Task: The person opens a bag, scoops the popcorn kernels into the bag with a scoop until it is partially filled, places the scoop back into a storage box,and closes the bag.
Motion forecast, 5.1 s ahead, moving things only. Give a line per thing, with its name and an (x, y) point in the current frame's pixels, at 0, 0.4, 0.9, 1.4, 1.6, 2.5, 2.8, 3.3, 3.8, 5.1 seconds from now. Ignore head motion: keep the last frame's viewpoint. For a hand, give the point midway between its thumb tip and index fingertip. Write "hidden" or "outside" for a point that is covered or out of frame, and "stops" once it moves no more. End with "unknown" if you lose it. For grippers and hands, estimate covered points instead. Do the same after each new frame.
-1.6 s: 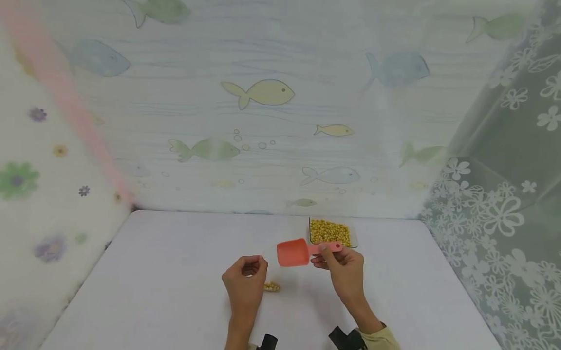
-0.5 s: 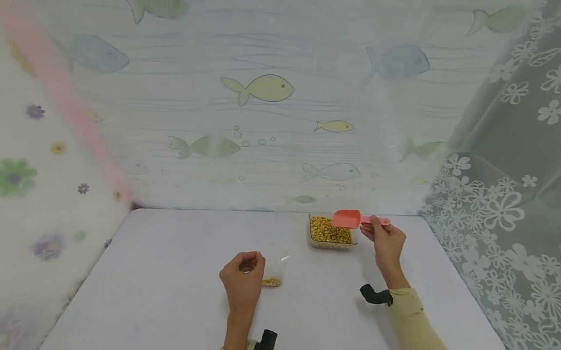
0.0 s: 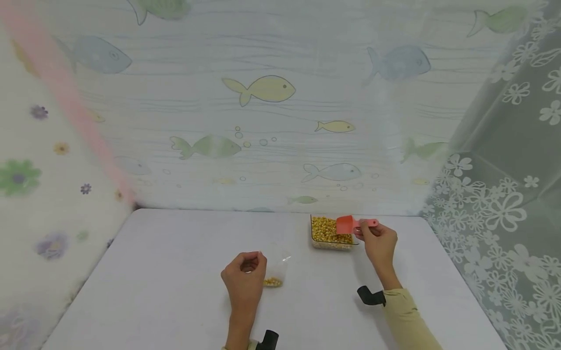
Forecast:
pink plastic scoop: (349, 225) (348, 227) (348, 229) (347, 229) (347, 228) (346, 227) (345, 227) (344, 232) (326, 244) (299, 252)
right hand: (359, 221) (359, 223) (362, 225) (364, 228) (364, 229) (364, 229) (365, 229) (363, 233) (346, 243) (319, 246)

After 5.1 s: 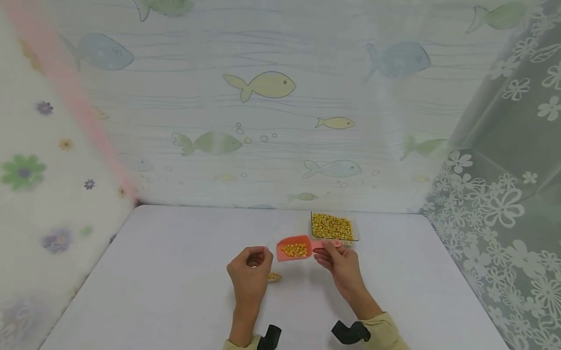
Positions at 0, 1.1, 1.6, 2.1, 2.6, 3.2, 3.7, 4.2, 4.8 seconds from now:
pink plastic scoop: (299, 248) (286, 249) (287, 249) (286, 248) (289, 247) (294, 242) (318, 231) (347, 224) (355, 220)
right hand: (318, 242) (302, 242) (302, 242) (299, 240) (299, 240) (303, 238) (333, 229) (358, 222) (360, 216)

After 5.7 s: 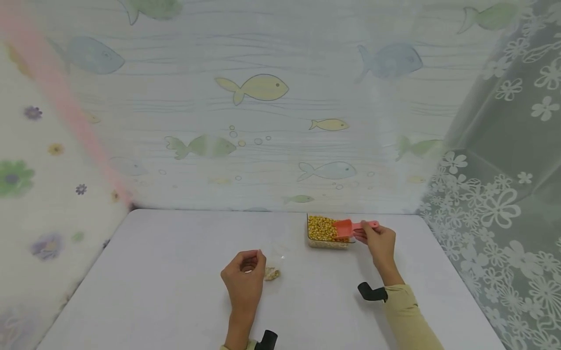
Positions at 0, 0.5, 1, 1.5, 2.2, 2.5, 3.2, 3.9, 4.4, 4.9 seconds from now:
pink plastic scoop: (348, 228) (347, 230) (347, 231) (347, 228) (348, 223) (347, 222) (331, 230) (302, 242) (292, 248) (289, 249)
right hand: (359, 223) (360, 226) (363, 228) (365, 229) (365, 226) (363, 224) (350, 229) (322, 235) (313, 240) (307, 242)

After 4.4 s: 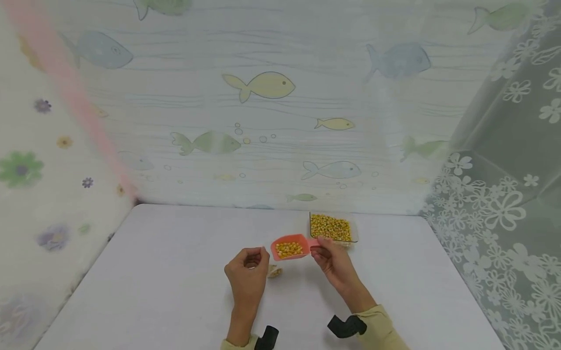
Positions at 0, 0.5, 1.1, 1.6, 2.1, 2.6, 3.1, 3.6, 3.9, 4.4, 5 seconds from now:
pink plastic scoop: (295, 246) (291, 247) (286, 248) (283, 248) (281, 248) (286, 250) (299, 249) (324, 243) (340, 238) (354, 228) (352, 227)
right hand: (316, 238) (310, 240) (303, 239) (297, 239) (295, 238) (300, 241) (318, 241) (344, 238) (359, 234) (370, 226) (361, 220)

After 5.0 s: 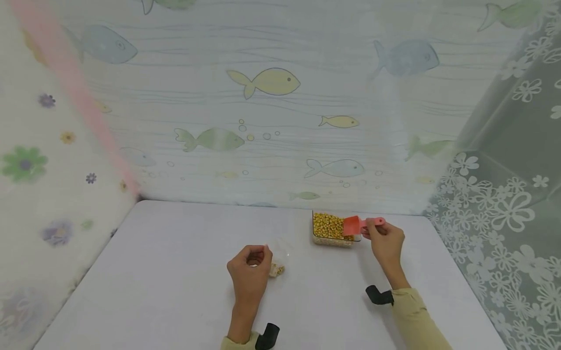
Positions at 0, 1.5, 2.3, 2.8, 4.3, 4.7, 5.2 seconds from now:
pink plastic scoop: (355, 226) (350, 227) (349, 221) (347, 222) (297, 247) (293, 248) (289, 249)
right hand: (365, 219) (366, 225) (366, 224) (365, 224) (318, 242) (313, 243) (308, 243)

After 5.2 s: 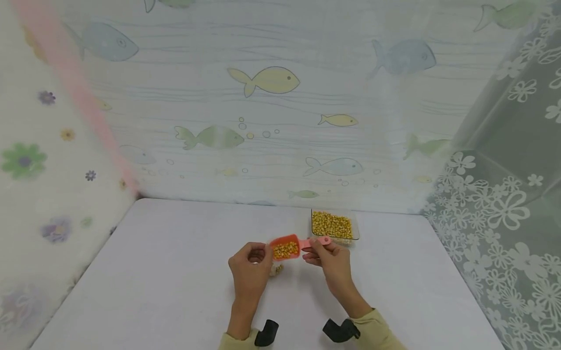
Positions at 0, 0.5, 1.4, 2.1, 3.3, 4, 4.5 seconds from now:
pink plastic scoop: (288, 247) (283, 246) (283, 248) (300, 247) (354, 224) (348, 225) (348, 228)
right hand: (307, 240) (294, 238) (294, 242) (320, 242) (370, 221) (359, 220) (360, 223)

